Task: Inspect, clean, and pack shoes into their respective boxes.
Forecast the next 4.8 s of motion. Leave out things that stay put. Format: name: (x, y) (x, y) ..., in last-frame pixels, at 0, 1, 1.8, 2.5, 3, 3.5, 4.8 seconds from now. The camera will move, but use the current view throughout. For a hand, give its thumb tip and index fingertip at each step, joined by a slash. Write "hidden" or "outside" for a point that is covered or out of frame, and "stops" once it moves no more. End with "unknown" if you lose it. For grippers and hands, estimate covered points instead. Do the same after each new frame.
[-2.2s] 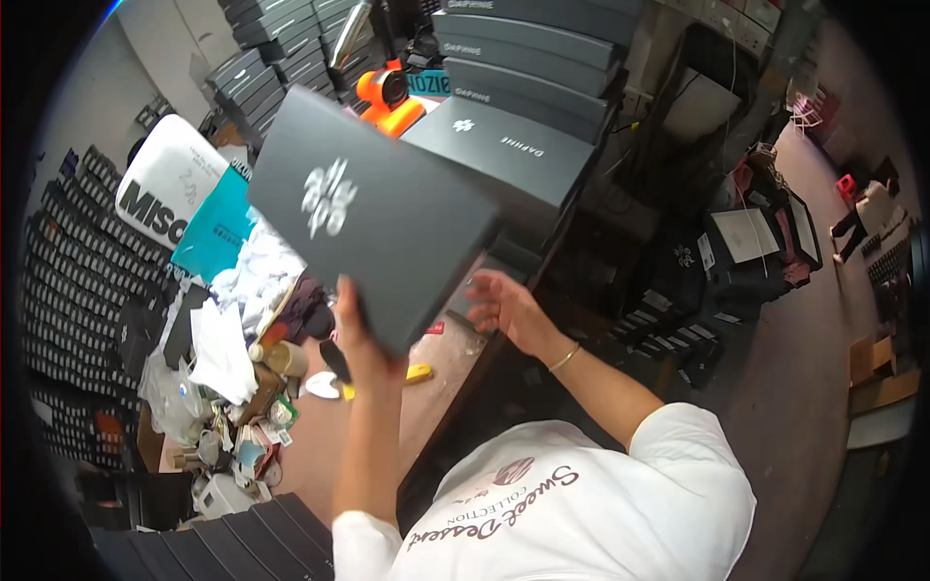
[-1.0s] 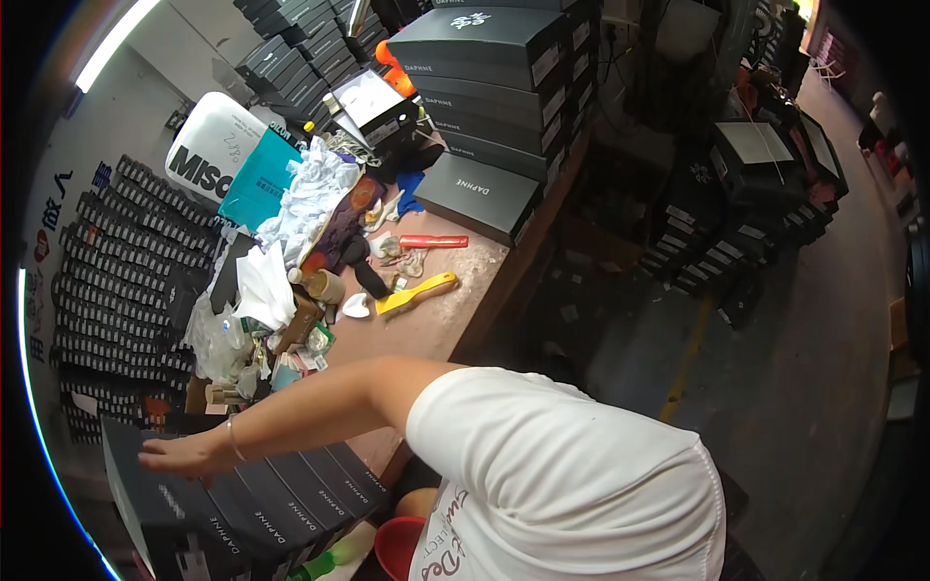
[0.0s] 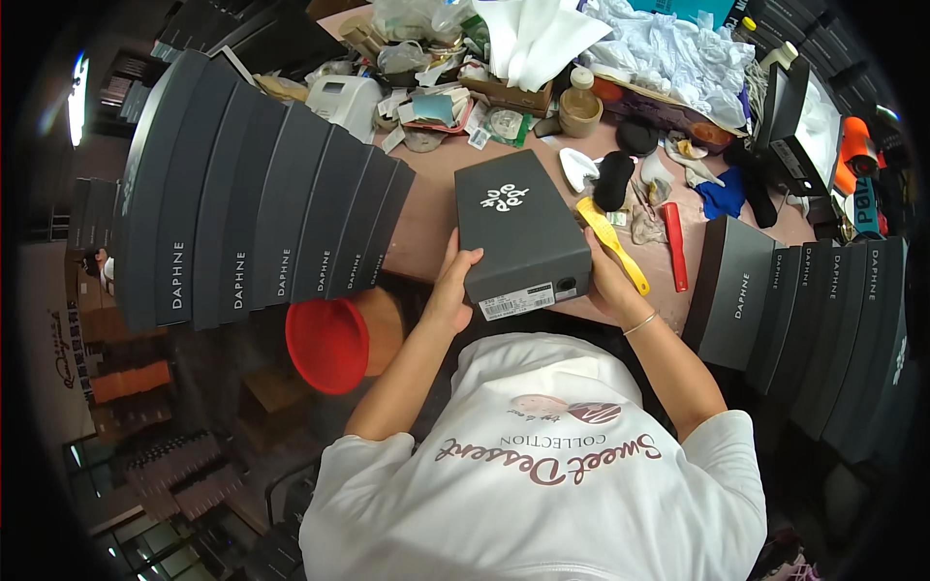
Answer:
dark gray shoebox base: (523, 253) (541, 236) (506, 237) (520, 174) (498, 141) stops
dark gray shoebox lid: (517, 219) (541, 228) (508, 208) (525, 144) (505, 113) stops
white barcode sticker: (432, 107) (432, 107) (432, 107) (446, 120) (414, 101) (479, 174) (496, 224)
light blue sticker backing: (432, 107) (432, 107) (432, 107) (446, 120) (433, 102) (470, 174) (485, 255)
left hand: (478, 252)/(477, 225) (500, 265)/(503, 258) (446, 251)/(456, 233) (431, 109)/(428, 102) (391, 92)/(383, 86) (447, 147)/(440, 102) (472, 234)/(466, 230)
right hand: (585, 227)/(560, 228) (575, 282)/(576, 282) (548, 287)/(565, 241) (563, 140)/(571, 134) (534, 117)/(555, 76) (491, 184)/(492, 176) (554, 208)/(556, 196)

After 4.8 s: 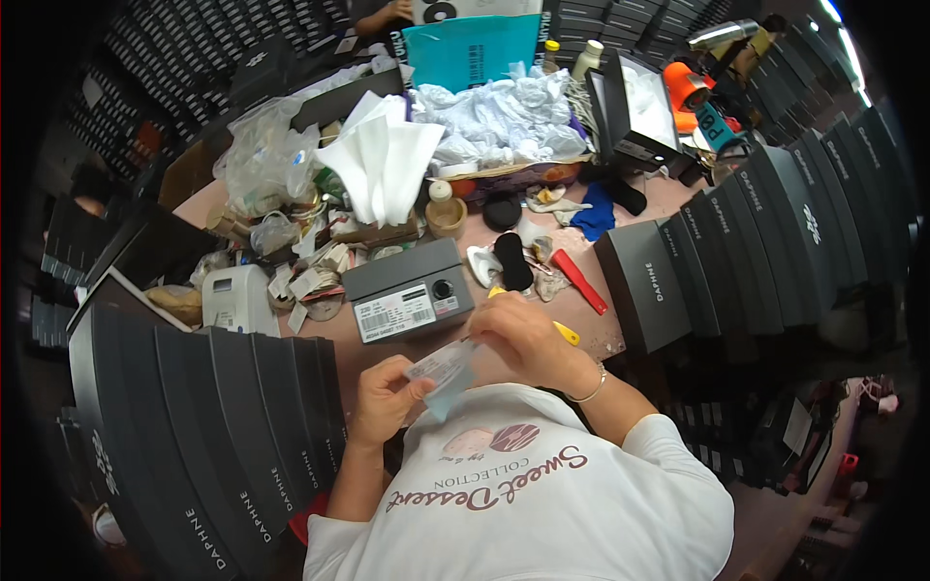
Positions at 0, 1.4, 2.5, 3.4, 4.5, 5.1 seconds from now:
dark gray shoebox base: (410, 299) (432, 316) (431, 317) (453, 352) (428, 354) (464, 344)
dark gray shoebox lid: (403, 267) (422, 295) (431, 294) (439, 322) (409, 338) (457, 321)
white barcode sticker: (445, 367) (446, 341) (442, 339) (473, 385) hidden hidden
light blue sticker backing: (448, 395) (387, 363) (391, 368) (405, 404) hidden hidden
left hand: (431, 386)/(422, 384) (430, 385)/(402, 320) (430, 373)/(403, 321) (445, 406)/(411, 356) (414, 385)/(372, 381) (436, 377)/(417, 365)
right hand: (485, 334)/(484, 325) (458, 320)/(471, 303) (449, 326)/(461, 305) (495, 347)/(491, 289) (667, 381)/(665, 387) (505, 332)/(500, 342)

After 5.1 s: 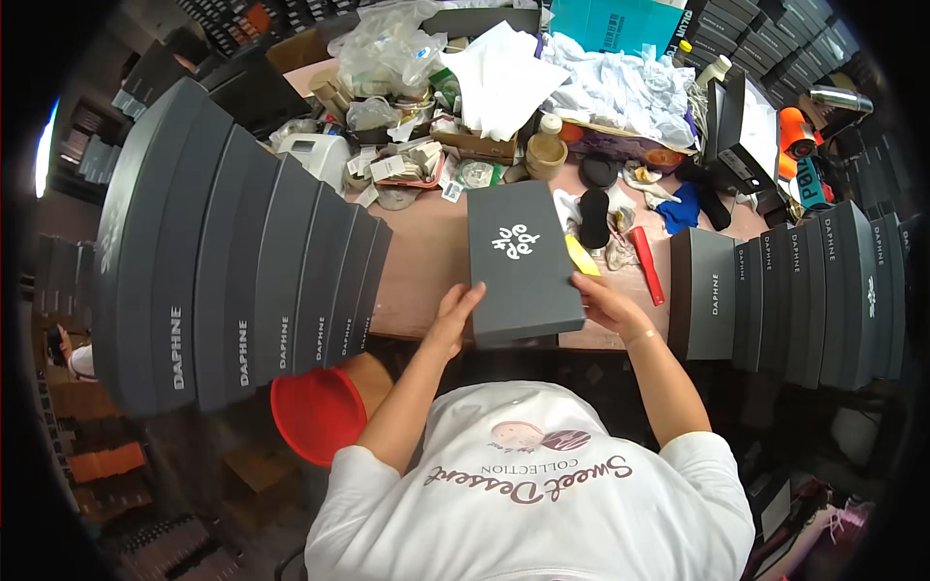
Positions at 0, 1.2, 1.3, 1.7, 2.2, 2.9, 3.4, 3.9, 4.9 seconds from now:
dark gray shoebox base: (523, 272) (518, 240) stops
dark gray shoebox lid: (520, 254) (420, 288) stops
black pointed high-heel shoe: hidden (514, 274) (517, 252) (506, 262) (494, 264) (499, 261) (490, 259) (456, 298) (497, 262)
white foam shoe insert: hidden hidden (519, 234) (502, 251) (503, 273) (499, 247) (482, 244) (449, 290) (488, 247)
left hand: (483, 293)/(467, 279) (514, 216)/(543, 248) (494, 220)/(533, 243) (503, 292)/(510, 261) (503, 296)/(501, 254) (507, 293)/(501, 249) (496, 289)/(504, 264) (448, 294)/(463, 290) (487, 272)/(488, 256)
right hand: (568, 273)/(557, 284) (525, 255)/(517, 245) (521, 260)/(521, 244) (511, 283)/(511, 264) (524, 291)/(517, 272) (508, 280)/(506, 275) (485, 250)/(488, 240) (464, 203)/(462, 193) (503, 272)/(496, 250)

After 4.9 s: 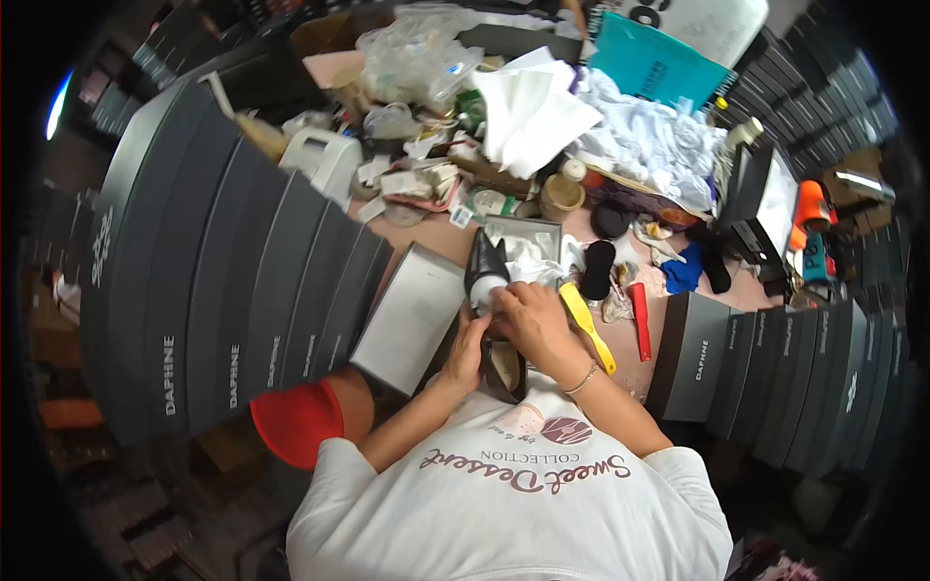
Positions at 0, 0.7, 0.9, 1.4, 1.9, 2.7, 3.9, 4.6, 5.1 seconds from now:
black pointed high-heel shoe: (494, 314) (504, 308) (502, 316) (524, 307) (526, 317) (402, 330) (409, 317) stops
black pointed high-heel shoe: (488, 284) (488, 284) (488, 284) (488, 284) (488, 284) (500, 303) (478, 320) (490, 321) (499, 324)
white foam shoe insert: (487, 292) (516, 278) (515, 284) (537, 273) (530, 288) hidden hidden hidden hidden
white foam shoe insert: (496, 275) (496, 275) (496, 275) (496, 275) (496, 275) hidden (489, 333) (509, 300) (491, 301)
small white tissue wad: hidden hidden (666, 193) (615, 239) (534, 296) hidden hidden hidden hidden
left hand: (482, 316)/(484, 297) (502, 290)/(514, 292) (507, 297)/(507, 290) (538, 301)/(537, 285) (530, 339)/(525, 297) (467, 296)/(466, 284) (479, 351)/(455, 289) (491, 337)/(463, 292) (494, 334)/(477, 292)
right hand: (498, 321)/(494, 299) (644, 189)/(645, 186) (659, 193)/(667, 188) (623, 242)/(623, 220) (536, 301)/(552, 267) (503, 345)/(511, 330) (499, 343)/(503, 316) (514, 317)/(509, 293) (498, 295)/(492, 287)

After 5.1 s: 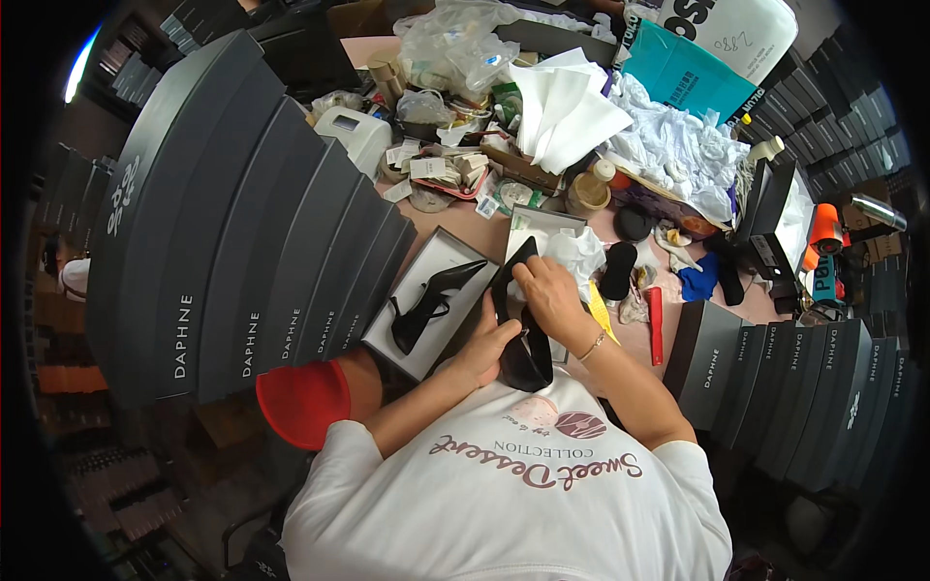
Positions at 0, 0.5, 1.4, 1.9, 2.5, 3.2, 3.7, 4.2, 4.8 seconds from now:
black pointed high-heel shoe: (522, 315) (525, 315) (521, 304) (533, 294) (529, 303) (522, 306) (523, 312) (511, 346) (487, 334)
white foam shoe insert: (516, 292) hidden hidden (542, 263) hidden hidden hidden hidden hidden
black polishing sponge: (618, 270) (618, 270) (618, 270) (618, 270) (618, 270) (649, 231) (601, 239) (568, 273) (528, 376)
left hand: (518, 323)/(503, 281) (522, 328)/(501, 287) (526, 329)/(494, 281) (531, 305)/(517, 265) (530, 254)/(557, 263) (544, 237)/(570, 263) (528, 241)/(561, 261) (516, 272)/(553, 294) (464, 267)/(512, 285)
right hand: (525, 286)/(521, 277) (517, 274)/(515, 265) (525, 297)/(524, 277) (547, 264)/(559, 246) (631, 289)/(643, 276) (636, 250)/(647, 230) (608, 262)/(606, 246) (553, 300)/(557, 290) (528, 378)/(516, 368)

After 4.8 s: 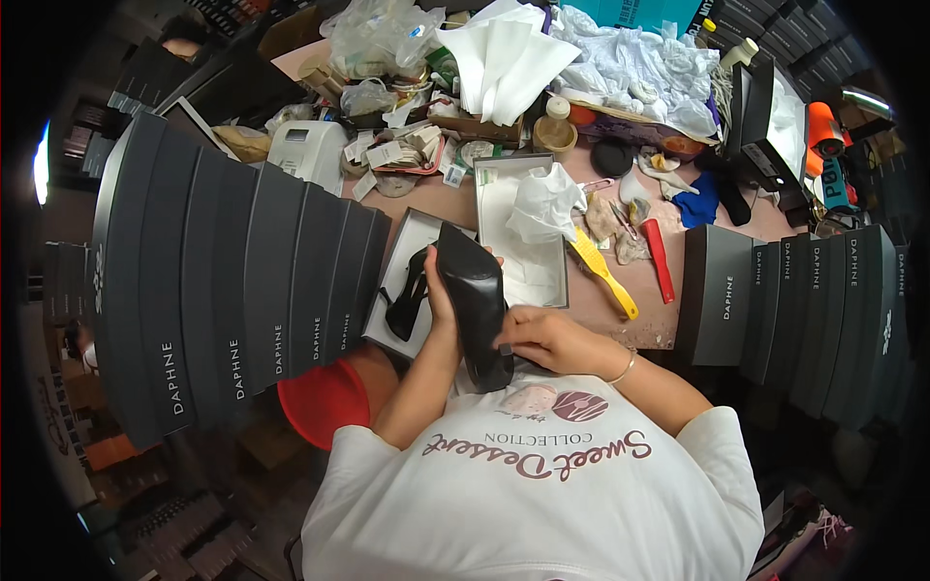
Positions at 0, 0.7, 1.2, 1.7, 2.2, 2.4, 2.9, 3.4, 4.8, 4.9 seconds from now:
black pointed high-heel shoe: (407, 295) (407, 295) (407, 295) (407, 295) (407, 295) (407, 295) (407, 295) (407, 295) (496, 271) (497, 273)
black pointed high-heel shoe: (475, 305) (448, 266) (453, 229) (491, 208) (517, 244) (459, 295) (453, 271) (486, 255) (526, 152) (526, 152)
white foam shoe insert: hidden hidden hidden hidden (483, 265) (473, 265) (453, 265) hidden hidden hidden
black polishing sponge: (507, 344) (537, 285) (512, 287) (555, 233) (501, 259) (477, 271) (516, 266) (559, 251) hidden hidden
left hand: (427, 244)/(484, 250) (455, 256)/(484, 261) (444, 226)/(488, 233) (485, 221)/(493, 208) (488, 262)/(517, 268) (494, 271)/(508, 263) (449, 253)/(471, 252) (480, 250)/(502, 252) (507, 292)/(522, 298) (510, 292)/(524, 307)
right hand: (514, 345)/(499, 337) (552, 298)/(544, 289) (526, 309)/(504, 293) (543, 258)/(545, 229) (527, 267)/(514, 249) (497, 290)/(469, 255) (537, 295)/(526, 268) (559, 262)/(553, 239) (525, 263)/(526, 237) (503, 237)/(511, 222)

